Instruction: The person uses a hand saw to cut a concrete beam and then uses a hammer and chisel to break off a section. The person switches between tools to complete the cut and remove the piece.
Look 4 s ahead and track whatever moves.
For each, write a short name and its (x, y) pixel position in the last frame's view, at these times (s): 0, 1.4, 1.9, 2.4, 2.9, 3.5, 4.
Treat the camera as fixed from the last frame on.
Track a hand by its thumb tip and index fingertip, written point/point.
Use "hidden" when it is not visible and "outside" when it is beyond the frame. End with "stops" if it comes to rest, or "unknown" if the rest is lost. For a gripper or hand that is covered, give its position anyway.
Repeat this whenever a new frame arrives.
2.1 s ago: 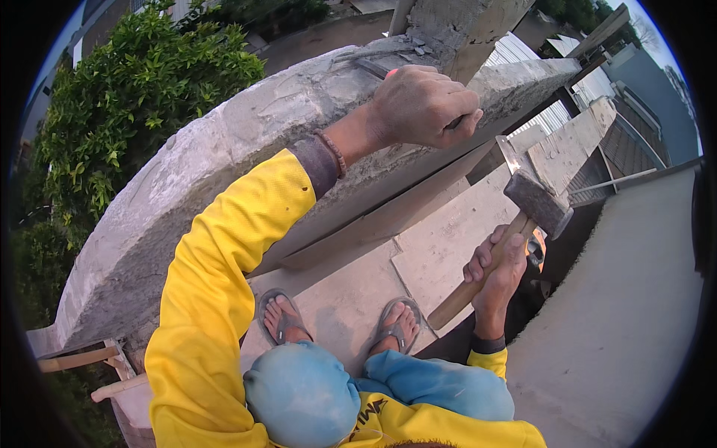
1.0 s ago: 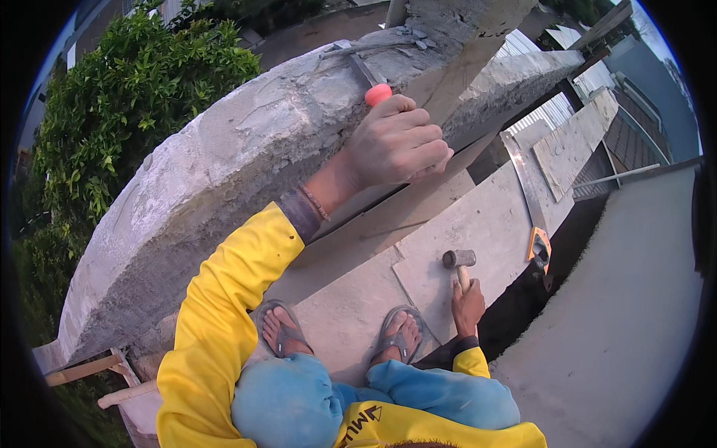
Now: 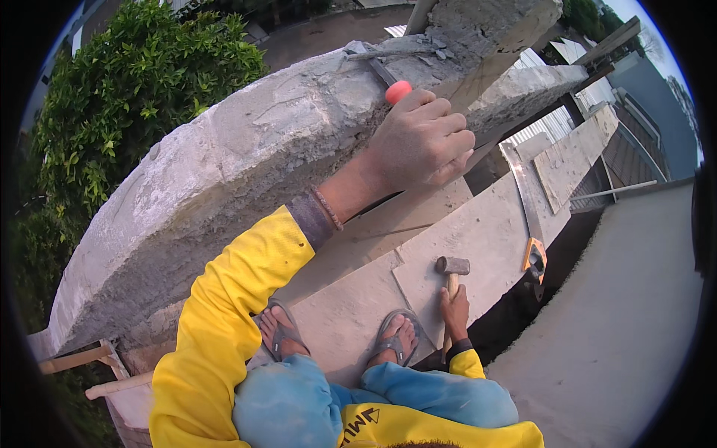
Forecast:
chisel with red handle: (397, 92) (448, 50) (427, 8) (404, 31) (384, 8) (387, 7) (401, 2)
left hand: (464, 147)/(452, 148) (478, 39)/(453, 51) outside/(432, 11) (441, 11)/(420, 25) outside/(394, 11) outside/(400, 11) outside/(410, 8)

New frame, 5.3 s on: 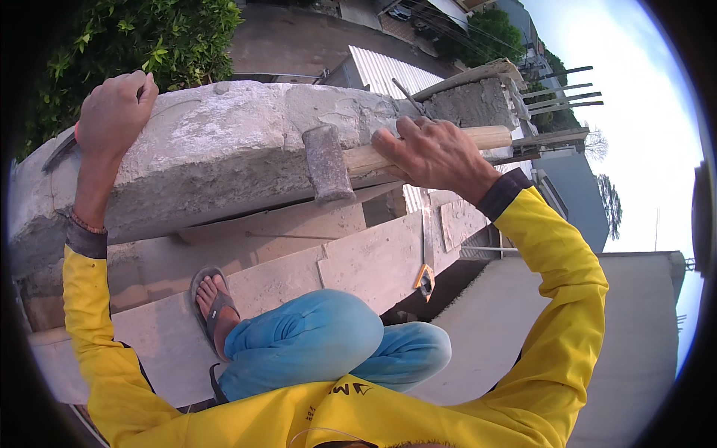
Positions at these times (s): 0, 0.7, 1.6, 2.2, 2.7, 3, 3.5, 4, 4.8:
club hammer with wooden handle: (370, 158) (409, 98) (281, 119) (269, 104) (339, 98) (423, 88) (434, 267) (427, 269) (419, 315)
chisel with red handle: (74, 136) (76, 132) (76, 133) (76, 135) (75, 134) (76, 140) (79, 140) (433, 205) (378, 277)
left hand: (149, 75)/(134, 92) (150, 79)/(138, 90) (151, 75)/(140, 85) (152, 77)/(141, 84) (152, 77)/(139, 88) (149, 78)/(135, 89) (134, 73)/(119, 88) (397, 241)/(383, 237) (369, 312)/(383, 307)
right hand: (392, 141)/(392, 123) (413, 113)/(426, 109) (322, 133)/(345, 105) (312, 111)/(343, 95) (377, 114)/(402, 106) (417, 103)/(432, 98) (403, 278)/(409, 285) (388, 281)/(396, 283) (412, 297)/(419, 287)

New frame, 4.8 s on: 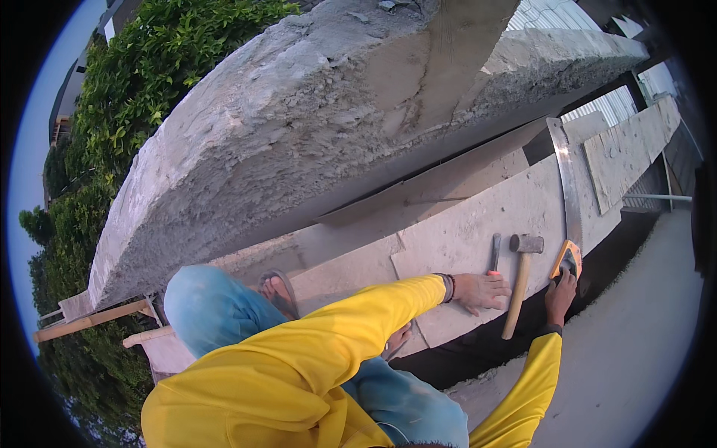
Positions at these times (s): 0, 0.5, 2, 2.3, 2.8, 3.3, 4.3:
chisel with red handle: (495, 264) (485, 295) stops
hand saw with orange handle: (570, 213) (574, 215) (409, 161) (395, 151) (391, 147) (336, 38) (323, 72)
left hand: (480, 312)/(500, 306) (448, 270)/(485, 247) (250, 148)/(207, 81) (252, 145)/(206, 81) (253, 140)/(208, 80) (255, 131)/(211, 75) (258, 133)/(214, 78)
right hand: (554, 284)/(564, 269) (557, 275)/(559, 278) (536, 422)/(533, 357) (515, 396)/(547, 308) (525, 410)/(558, 325) (408, 132)/(426, 80) (365, 234)/(366, 179)

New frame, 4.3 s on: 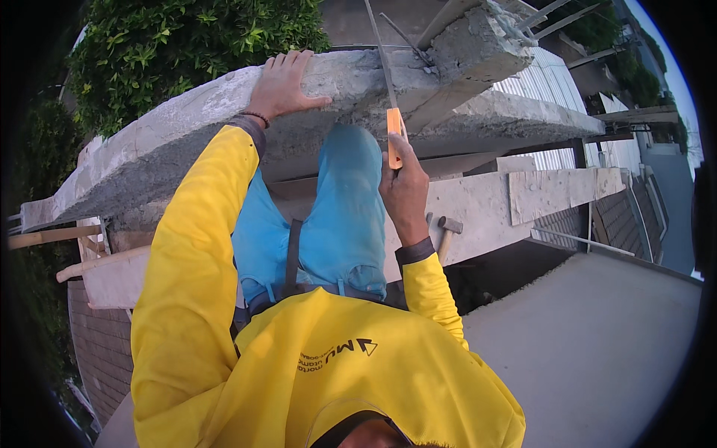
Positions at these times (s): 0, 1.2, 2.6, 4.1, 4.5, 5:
hand saw with orange handle: (390, 90) (396, 77) (386, 74) (402, 123) (400, 105) (403, 109)
right hand: (390, 163)/(402, 140) (425, 118)/(432, 105) (397, 137)/(400, 114) (415, 159)/(425, 143) (418, 172)/(426, 158) (425, 177)/(433, 165)

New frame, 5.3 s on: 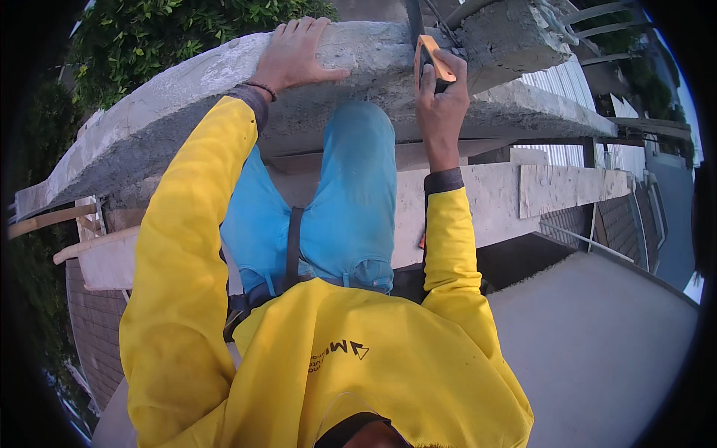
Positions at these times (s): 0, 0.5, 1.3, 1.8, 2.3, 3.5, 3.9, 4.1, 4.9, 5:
hand saw with orange handle: (417, 28) (415, 45) (432, 130) (433, 130) (432, 125) (417, 35) (418, 45) (422, 69) (416, 59) (413, 32)
right hand: (431, 87)/(441, 78) (418, 113)/(429, 94) (440, 217)/(452, 200) (444, 220)/(453, 205) (444, 203)/(455, 185) (445, 76)/(442, 89) (451, 94)/(444, 109) (455, 130)/(450, 145) (438, 116)/(436, 131) (437, 81)/(436, 97)

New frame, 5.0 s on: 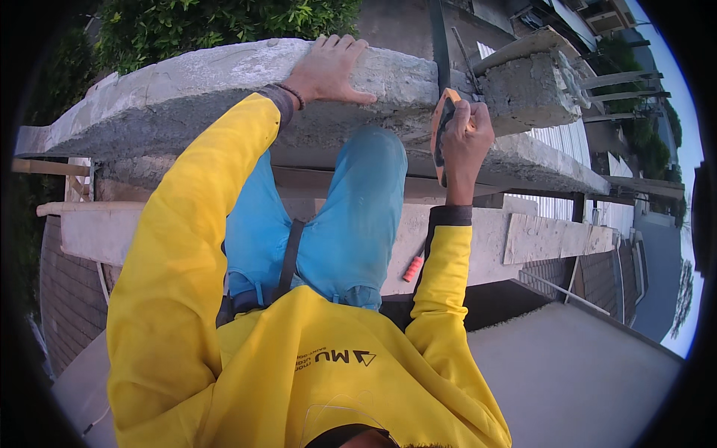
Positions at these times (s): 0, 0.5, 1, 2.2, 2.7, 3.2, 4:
hand saw with orange handle: (443, 73) (443, 69) (443, 73) (443, 127) (439, 109) (443, 106) (441, 194)
left hand: (369, 96)/(364, 40) (370, 97)/(364, 42) (370, 94)/(363, 40) (383, 102)/(368, 46) (371, 106)/(367, 46) (366, 105)/(369, 47) (361, 102)/(365, 45)
right hand: (455, 124)/(451, 138) (461, 125)/(454, 137) (461, 134)/(449, 148) (466, 201)/(459, 212) (468, 175)/(460, 185) (469, 169)/(462, 184) (456, 245)/(448, 260)

